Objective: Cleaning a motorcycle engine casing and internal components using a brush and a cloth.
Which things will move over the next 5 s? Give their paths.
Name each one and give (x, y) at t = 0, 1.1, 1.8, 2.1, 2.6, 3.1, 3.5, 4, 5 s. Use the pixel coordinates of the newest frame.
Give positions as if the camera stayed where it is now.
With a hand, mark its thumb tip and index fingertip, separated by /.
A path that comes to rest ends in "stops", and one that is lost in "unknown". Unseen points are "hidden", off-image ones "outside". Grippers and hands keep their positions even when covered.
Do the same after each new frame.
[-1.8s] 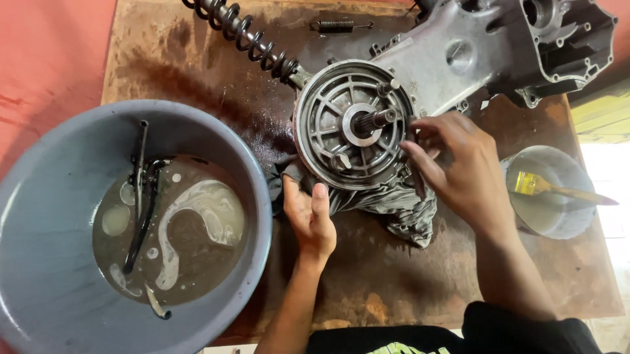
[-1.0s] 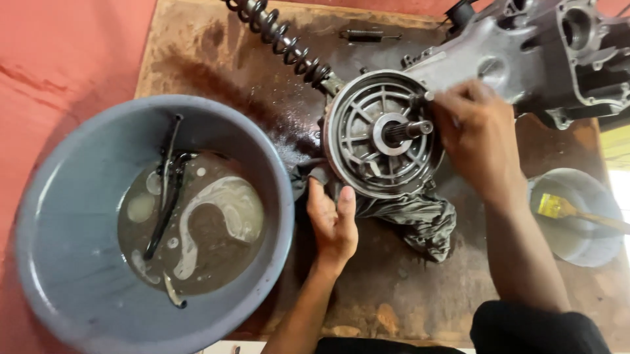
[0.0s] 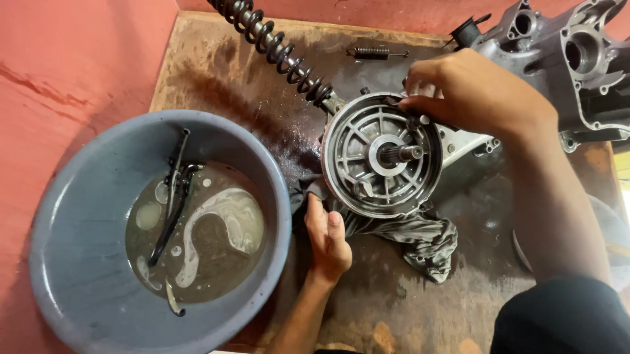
small folded piece of sandpaper: (393, 101) (454, 81) (379, 106) (396, 93) (412, 138) (428, 182) (426, 189) (424, 196) (364, 216)
grey cloth rag: (389, 230) (377, 233) (380, 235) (380, 232) (380, 236) (381, 234) (380, 234) (379, 230) (358, 225)
left hand: (335, 212)/(334, 174) (325, 209)/(330, 181) (329, 209)/(332, 186) (328, 208)/(331, 184) (331, 209)/(334, 182) (336, 208)/(331, 179) (338, 208)/(332, 178) (336, 206)/(327, 177) (319, 216)/(327, 172)
right hand: (403, 107)/(412, 94) (458, 100)/(476, 87) (367, 118)/(370, 108) (385, 107)/(389, 99) (426, 121)/(435, 114) (417, 188)/(420, 150) (429, 131)/(417, 120) (438, 224)/(424, 165) (390, 232)/(381, 211)

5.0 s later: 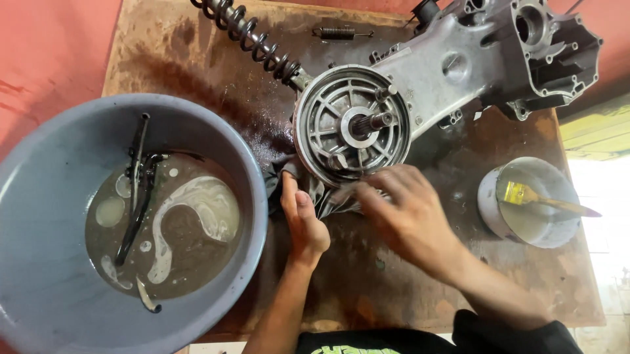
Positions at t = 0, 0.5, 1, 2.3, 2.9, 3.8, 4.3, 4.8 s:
small folded piece of sandpaper: (345, 191) (394, 157) (363, 169) (337, 147) (485, 149) (391, 144) (332, 142) (326, 143)
grey cloth rag: (340, 200) (366, 204) (358, 207) (364, 202) (370, 201) (377, 204) (353, 197) (357, 197)
left hand: (300, 193)/(304, 151) (336, 180)/(317, 158) (340, 179)/(318, 163) (338, 177)/(318, 157) (335, 179)/(313, 157) (334, 184)/(305, 154) (335, 179)/(311, 154) (337, 180)/(313, 154)
right hand: (371, 204)/(361, 183) (390, 161)/(398, 155) (359, 167)/(358, 146) (370, 163)/(339, 136) (501, 175)/(494, 141) (519, 216)/(518, 218) (362, 162)/(352, 141) (369, 170)/(335, 134)

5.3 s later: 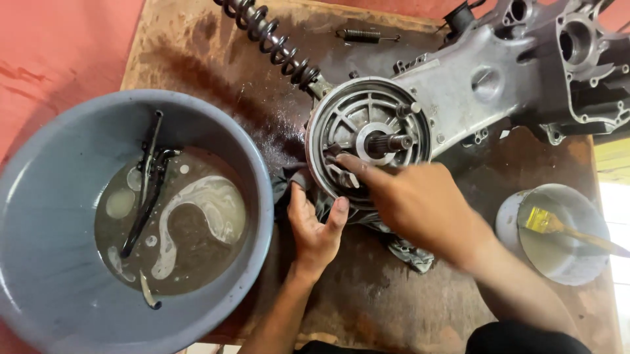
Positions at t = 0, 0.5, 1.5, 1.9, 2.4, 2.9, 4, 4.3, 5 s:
small folded piece of sandpaper: (335, 153) (336, 149) (409, 169) (411, 123) (410, 124) (438, 124) (425, 95) (426, 109) (370, 96)
grey cloth rag: (366, 218) (364, 217) (380, 212) (386, 219) (392, 213) (402, 208) (404, 217) (404, 217) (397, 214)
left hand: (344, 198)/(320, 163) (344, 197)/(316, 161) (345, 203)/(310, 168) (354, 199)/(313, 165) (383, 172)/(343, 140) (376, 152)/(338, 118) (358, 155)/(343, 125) (358, 153)/(342, 127) (353, 155)/(337, 110)
right hand: (376, 193)/(339, 154) (383, 189)/(356, 143) (418, 175)/(409, 149) (433, 167)/(421, 132) (415, 171)/(416, 123) (447, 161)/(438, 131) (428, 106)/(422, 91) (427, 114)/(412, 96) (398, 133)/(376, 99)

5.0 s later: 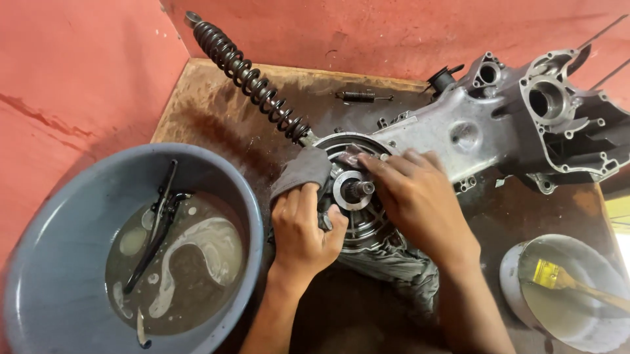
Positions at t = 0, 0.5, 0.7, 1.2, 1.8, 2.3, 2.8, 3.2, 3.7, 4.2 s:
small folded piece of sandpaper: (352, 155) (352, 152) (357, 161) (366, 154) (340, 179) hidden hidden hidden hidden hidden
grey cloth rag: (374, 265) (366, 264) (369, 261) (359, 268) (354, 266) (353, 267) (350, 266) (349, 269) (346, 270) (341, 271)
left hand: (335, 207)/(321, 167) (313, 144)/(308, 142) (326, 142)/(307, 138) (307, 137)/(299, 147) (311, 138)/(300, 149) (321, 131)/(301, 141) (308, 128)/(295, 146) (302, 130)/(294, 151) (283, 142)/(294, 146) (286, 146)/(292, 155)
right hand: (379, 189)/(357, 158) (377, 188)/(355, 155) (383, 188)/(367, 165) (402, 144)/(411, 126) (360, 181)/(343, 166) (345, 167)/(345, 149) (346, 150)/(356, 147) (341, 161)/(344, 151) (324, 171)/(334, 159) (340, 163)/(347, 150)

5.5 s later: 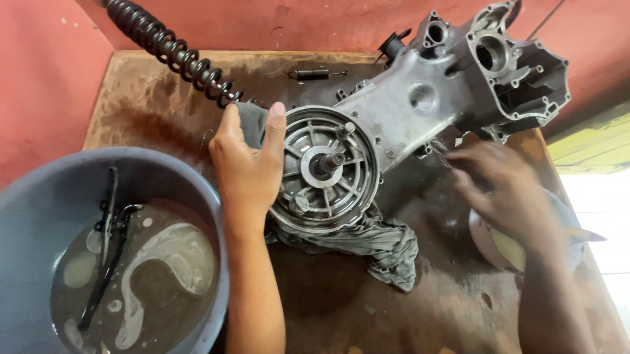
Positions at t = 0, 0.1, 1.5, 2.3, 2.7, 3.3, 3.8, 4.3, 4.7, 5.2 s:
yellow paintbrush with red tip: (573, 232) (573, 232) (540, 199) (432, 158) (398, 156) (390, 160) (414, 139) (393, 178) (366, 218) (403, 235)
small folded piece of sandpaper: (443, 155) (508, 189) hidden (471, 230) stops
right hand: (456, 175)/(453, 157) (511, 208)/(514, 192) (516, 213)/(524, 199) (409, 133)/(423, 122) (395, 133)/(391, 134) (369, 139)/(366, 143) (399, 119)/(393, 121) (386, 169)/(386, 176) (359, 184)/(361, 182) (369, 213)/(364, 202)

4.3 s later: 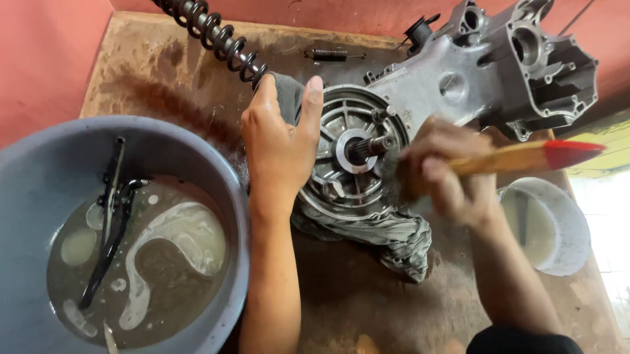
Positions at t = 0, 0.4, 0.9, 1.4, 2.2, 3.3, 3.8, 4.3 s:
yellow paintbrush with red tip: (490, 162) (447, 200) (471, 216) (457, 232) (489, 178) (418, 58) (437, 37) (499, 72)
grey cloth rag: (362, 231) (361, 230) (365, 233) (362, 232) (369, 235) (366, 245) (373, 245) (374, 238)
left hand: (318, 78)/(290, 103) (319, 78)/(293, 97) (321, 76)/(291, 93) (317, 78)/(289, 99) (322, 77)/(291, 92) (280, 76)/(281, 91) (281, 79)/(278, 96) (262, 80)/(280, 108)
right hand: (428, 156)/(420, 163) (396, 171)/(393, 169) (398, 202)/(392, 191) (383, 218)/(383, 198) (440, 167)/(412, 144) (361, 114)/(341, 86) (378, 99)/(362, 74) (423, 110)/(414, 92)

